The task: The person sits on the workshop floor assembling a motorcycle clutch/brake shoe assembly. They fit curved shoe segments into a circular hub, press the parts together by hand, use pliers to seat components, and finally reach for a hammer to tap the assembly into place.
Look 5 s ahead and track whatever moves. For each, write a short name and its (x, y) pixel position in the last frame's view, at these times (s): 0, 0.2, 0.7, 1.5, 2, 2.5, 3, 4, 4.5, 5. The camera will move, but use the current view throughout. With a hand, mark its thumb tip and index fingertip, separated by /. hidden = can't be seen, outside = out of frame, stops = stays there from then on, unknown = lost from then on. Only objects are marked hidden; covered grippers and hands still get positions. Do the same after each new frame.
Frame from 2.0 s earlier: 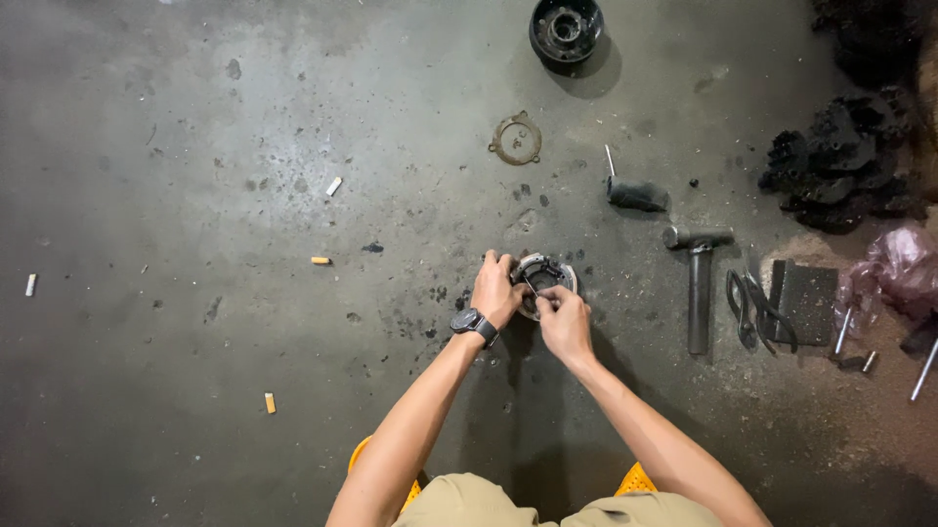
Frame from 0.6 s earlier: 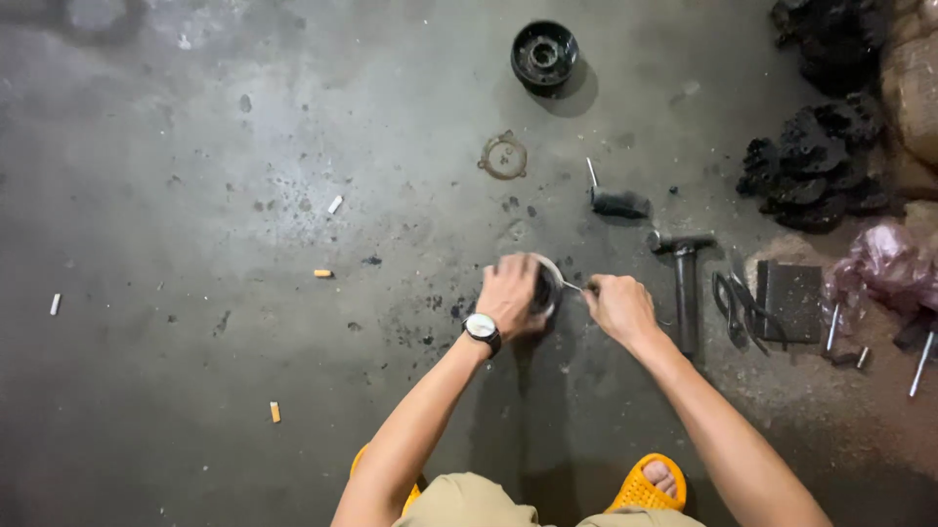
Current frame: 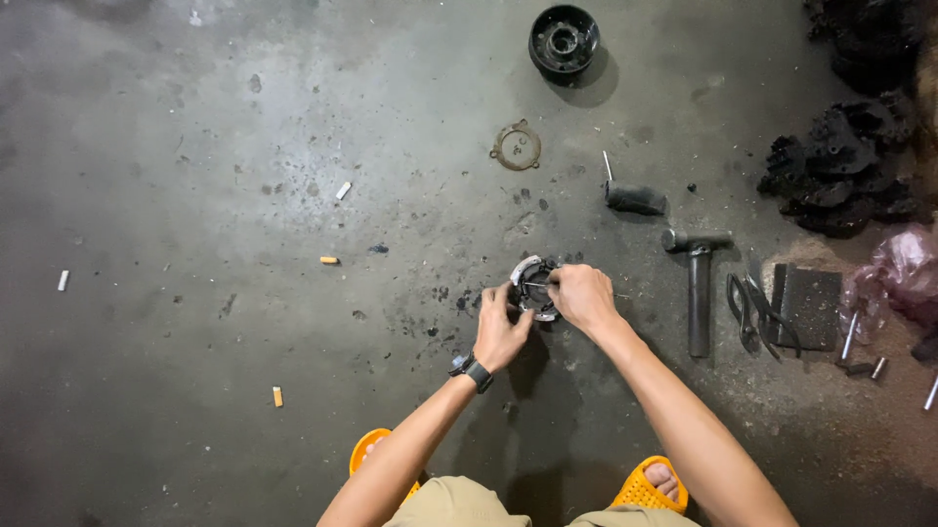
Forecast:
round clutch shoe assembly: (535, 288) (541, 289) (547, 294) (544, 318) (552, 302) (540, 303) (538, 300) (543, 306) (546, 307) (551, 314)
thin metal hook rod: (539, 285) (537, 291) (535, 299) (566, 302) (592, 304) (558, 302) (550, 296) (534, 310) (535, 312) (541, 320)
left hand: (531, 312)/(511, 280) (527, 297)/(512, 261) (527, 296)/(516, 276) (517, 289)/(517, 278) (538, 330)/(546, 268) (538, 328)/(508, 291) (518, 316)/(497, 285) (524, 311)/(516, 287) stops
right hand: (551, 288)/(553, 280) (551, 299)/(553, 291) (547, 305)/(548, 303) (527, 287)/(532, 284) (607, 308)/(609, 309) (570, 307)/(573, 302) (565, 298)/(566, 292) (542, 316)/(546, 310) (545, 321)/(544, 309) (552, 332)/(555, 324)

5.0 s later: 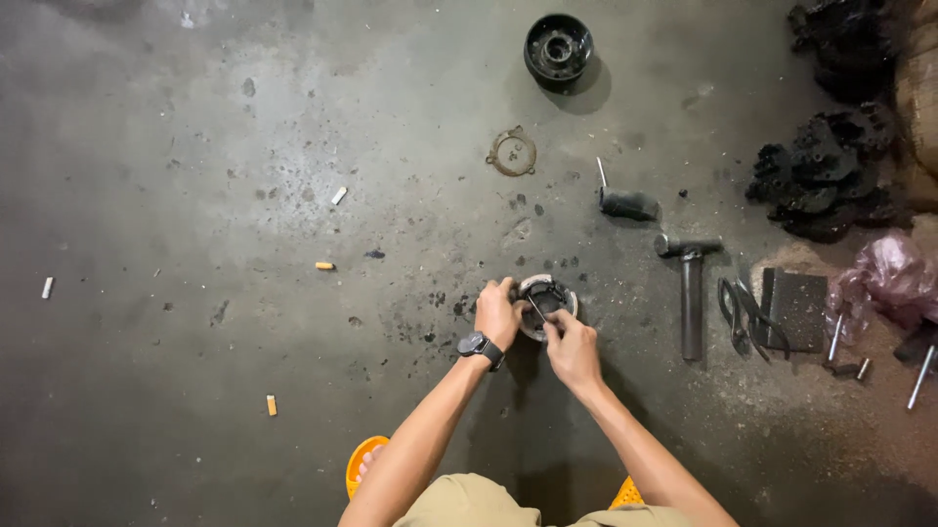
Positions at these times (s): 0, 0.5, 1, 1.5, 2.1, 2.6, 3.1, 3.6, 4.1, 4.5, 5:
round clutch shoe assembly: (547, 305) (549, 303) (547, 303) (550, 301) (548, 304) (548, 305) (548, 321) (534, 285) (540, 280) (530, 287) (532, 291)
thin metal hook rod: (538, 310) (539, 313) (558, 310) (546, 308) (540, 308) (576, 312) (612, 315) (648, 318) (635, 346) stops
dark-handled pliers: (733, 315) (733, 315) (733, 315) (733, 315) (733, 315) (733, 315) (733, 315) (733, 315) (741, 299) (652, 304) (573, 289)
left hand: (526, 305)/(515, 284) (528, 307)/(517, 279) (531, 308)/(520, 275) (531, 307)/(522, 276) (529, 305)/(517, 285) (526, 304)/(519, 289) (524, 299)/(519, 287) (521, 283)/(515, 259) (542, 307)/(518, 259) (541, 318)/(509, 256) (541, 320)/(510, 259)
right hand: (549, 321)/(551, 314) (550, 326)/(552, 321) (569, 317)/(568, 313) (554, 319)/(557, 312) (551, 318)/(549, 306) (554, 313)/(547, 306) (533, 293)/(536, 281) (636, 296)/(636, 288) (723, 320)/(746, 313) (645, 295)/(638, 292) (571, 276)/(562, 270)

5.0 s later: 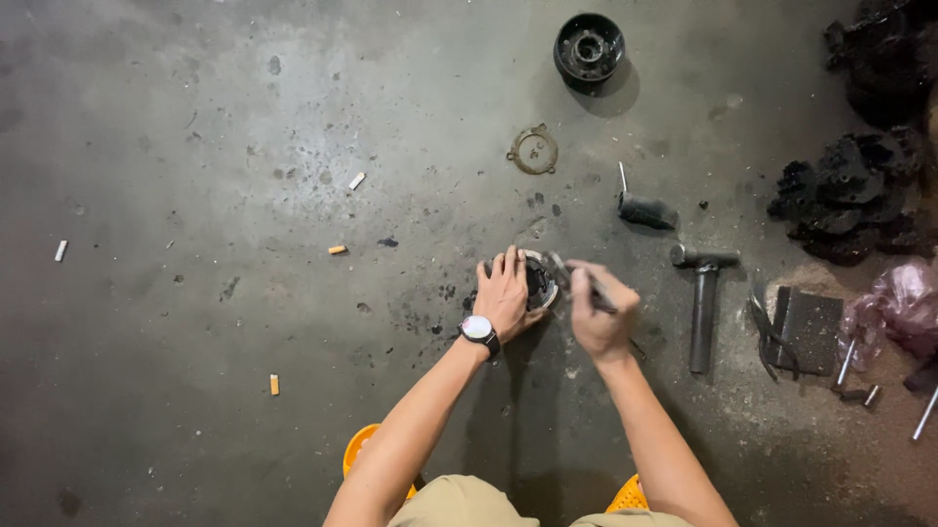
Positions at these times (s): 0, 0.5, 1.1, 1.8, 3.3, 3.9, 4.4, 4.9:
dark-handled pliers: (579, 283) (574, 288) (580, 283) (587, 287) (561, 145) (602, 246) (628, 266) (628, 266)
metal ring plate with three tabs: (533, 151) (533, 151) (533, 151) (533, 151) (531, 161) (537, 259) (535, 270) (539, 269)
left hand: (544, 314)/(517, 250) (543, 317)/(525, 252) (537, 311)/(513, 249) (522, 300)/(535, 249) (509, 295)/(509, 262) (514, 284)/(503, 250) (506, 268)/(502, 269) (508, 271)/(501, 270)
right hand: (578, 270)/(569, 263) (562, 280)/(559, 277) (570, 270)/(569, 263) (574, 268)/(569, 261) (550, 161)/(561, 156) (582, 246)/(583, 235) (562, 271)/(562, 265) (563, 268)/(572, 262)

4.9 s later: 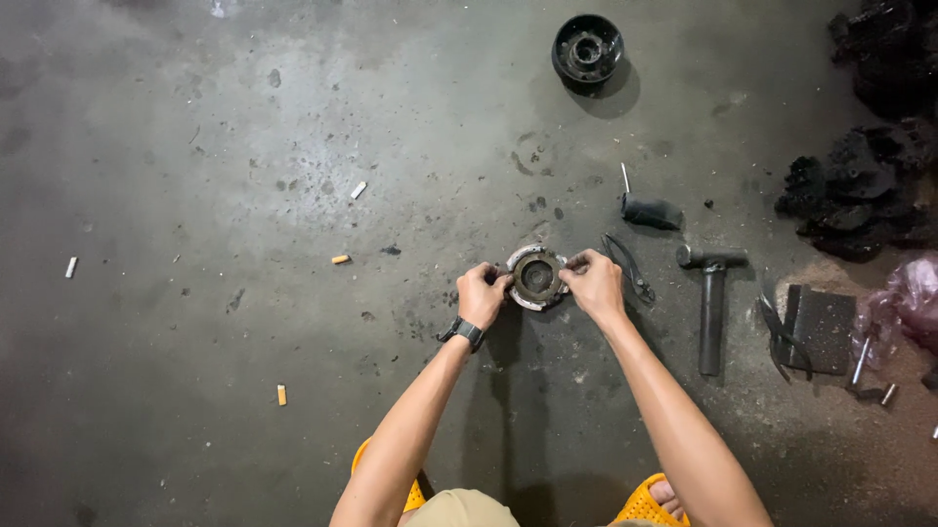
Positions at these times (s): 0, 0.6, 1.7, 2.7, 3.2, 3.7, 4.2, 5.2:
dark-handled pliers: (629, 269) hidden hidden (614, 237) (618, 270) (601, 237) (540, 272) (541, 272)
left hand: (507, 276)/(500, 275) (472, 274)/(474, 228) (523, 147)/(528, 142) (504, 236)/(506, 231) (507, 251)/(511, 240) (517, 251)/(521, 243) (518, 255)/(517, 248) (524, 268)/(519, 259)
right hand: (563, 272)/(572, 265) (561, 178)/(562, 174) (556, 217)/(577, 211) (610, 255)/(636, 242) (622, 285)/(637, 251) (588, 245)/(574, 248) (539, 275)/(547, 294) (546, 280)/(547, 303)

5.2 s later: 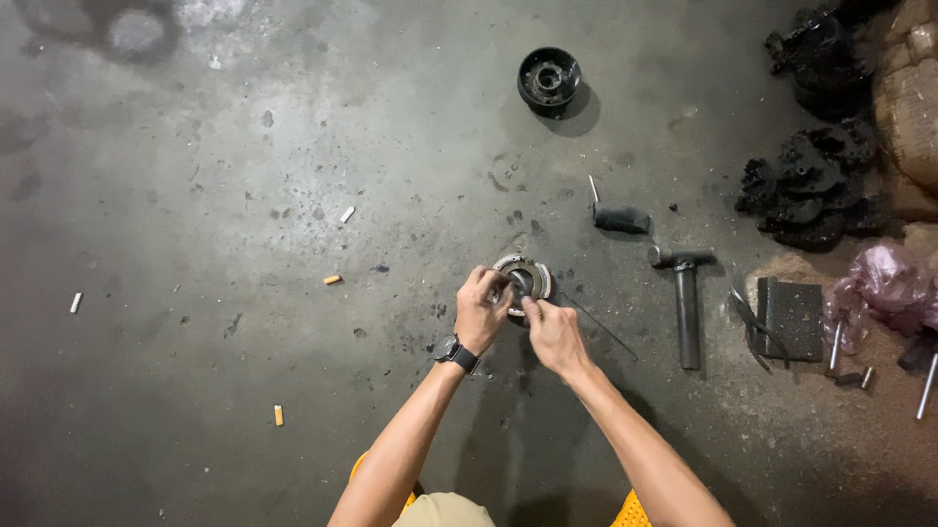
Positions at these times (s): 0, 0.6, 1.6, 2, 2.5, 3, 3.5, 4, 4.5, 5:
dark-handled pliers: (525, 290) (559, 328) (546, 306) (549, 306) (548, 307) (546, 311) stops
left hand: (507, 286)/(503, 279) (523, 316)/(519, 254) (507, 301)/(499, 259) (489, 326)/(483, 319) (490, 335)/(492, 326) (540, 367)/(544, 350) (528, 344)/(530, 331) (512, 302)/(511, 294) (523, 296)/(519, 289) (527, 296)/(519, 288)
right hand: (530, 298)/(533, 320) (556, 339)/(562, 361) (538, 317)/(546, 325) (539, 315)/(549, 328) (539, 317)/(549, 328) (538, 324)/(547, 331) stops

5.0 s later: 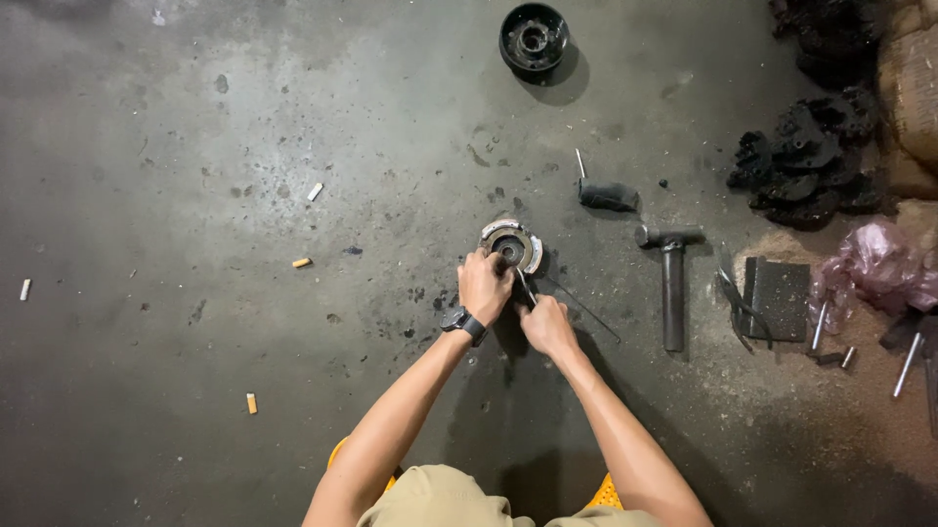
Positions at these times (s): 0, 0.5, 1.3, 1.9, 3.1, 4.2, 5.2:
dark-handled pliers: (526, 288) (527, 286) (551, 301) (536, 284) (548, 276) (553, 228) (584, 198)
left hand: (511, 271)/(503, 263) (507, 283)/(503, 263) (499, 297)/(513, 277) (496, 300)/(512, 278) (496, 292)/(506, 270) (482, 147)/(477, 136) (472, 221)/(477, 212)
right hand: (520, 303)/(529, 306) (523, 300)/(530, 308) (544, 290)/(551, 303) (546, 278)/(553, 275) (544, 273)/(552, 273) (565, 230)/(565, 235) (567, 210)/(566, 213)

